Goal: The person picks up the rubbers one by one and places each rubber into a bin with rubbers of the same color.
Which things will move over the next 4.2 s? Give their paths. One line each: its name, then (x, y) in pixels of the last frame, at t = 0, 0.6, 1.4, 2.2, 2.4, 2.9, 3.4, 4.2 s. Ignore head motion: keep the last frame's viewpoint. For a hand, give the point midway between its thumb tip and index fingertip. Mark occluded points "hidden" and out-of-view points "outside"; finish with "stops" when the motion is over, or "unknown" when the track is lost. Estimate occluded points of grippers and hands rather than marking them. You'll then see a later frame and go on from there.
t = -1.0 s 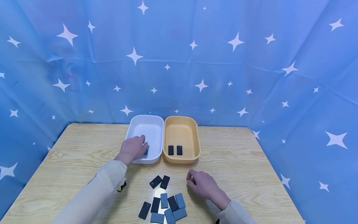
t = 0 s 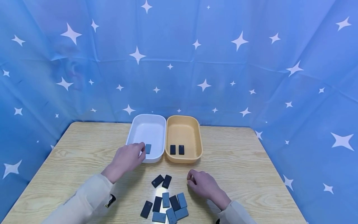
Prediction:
left hand: (148, 152) (146, 165) (147, 173) (145, 176) stops
right hand: (193, 182) (193, 182) (194, 182) (182, 180) (175, 178) (167, 180) (167, 181) (173, 181)

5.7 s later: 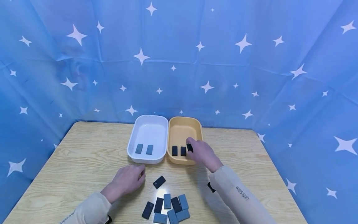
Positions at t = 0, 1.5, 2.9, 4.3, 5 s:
left hand: (146, 177) (147, 176) (165, 186) (176, 198) (176, 198)
right hand: (192, 149) (194, 150) (194, 171) (199, 182) (198, 181)

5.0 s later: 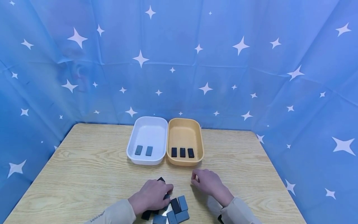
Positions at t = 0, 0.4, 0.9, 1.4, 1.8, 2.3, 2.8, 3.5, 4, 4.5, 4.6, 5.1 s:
blue-grey rubber: (167, 200) (167, 197) (167, 197) (166, 192) (166, 185) (165, 172) (161, 156) (157, 148) (158, 150) (159, 152) stops
left hand: (175, 199) (173, 200) (173, 199) (172, 195) (172, 187) (171, 174) (167, 158) (163, 145) (164, 146) (164, 148) stops

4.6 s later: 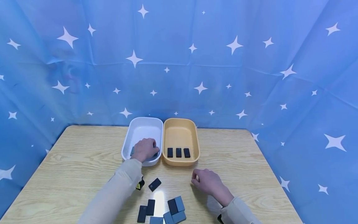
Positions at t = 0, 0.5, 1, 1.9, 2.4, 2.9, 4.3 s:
left hand: (160, 149) (161, 151) (161, 151) (155, 146) (152, 149) (152, 157) (145, 180)

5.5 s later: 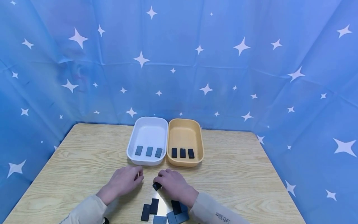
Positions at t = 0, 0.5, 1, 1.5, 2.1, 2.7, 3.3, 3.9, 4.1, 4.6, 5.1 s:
black rubber: (157, 185) (158, 186) (159, 186) (165, 183) (173, 182) (178, 179) (183, 170) (189, 154) (189, 151) (188, 145) (187, 141)
right hand: (163, 185) (163, 185) (164, 186) (171, 184) (179, 183) (183, 181) (189, 171) (195, 158) (195, 155) (195, 148) (193, 144)

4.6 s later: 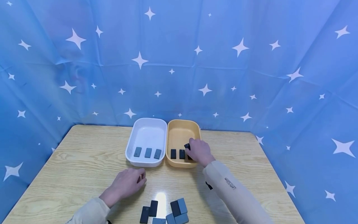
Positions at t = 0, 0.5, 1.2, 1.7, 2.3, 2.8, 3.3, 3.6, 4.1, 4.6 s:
left hand: (148, 181) (149, 180) (147, 180) (147, 180) (149, 181) (150, 182) (158, 182) (167, 184) (187, 196) (190, 205)
right hand: (194, 149) (192, 145) (192, 145) (191, 143) (195, 147) (196, 160) (200, 176) (203, 180) stops

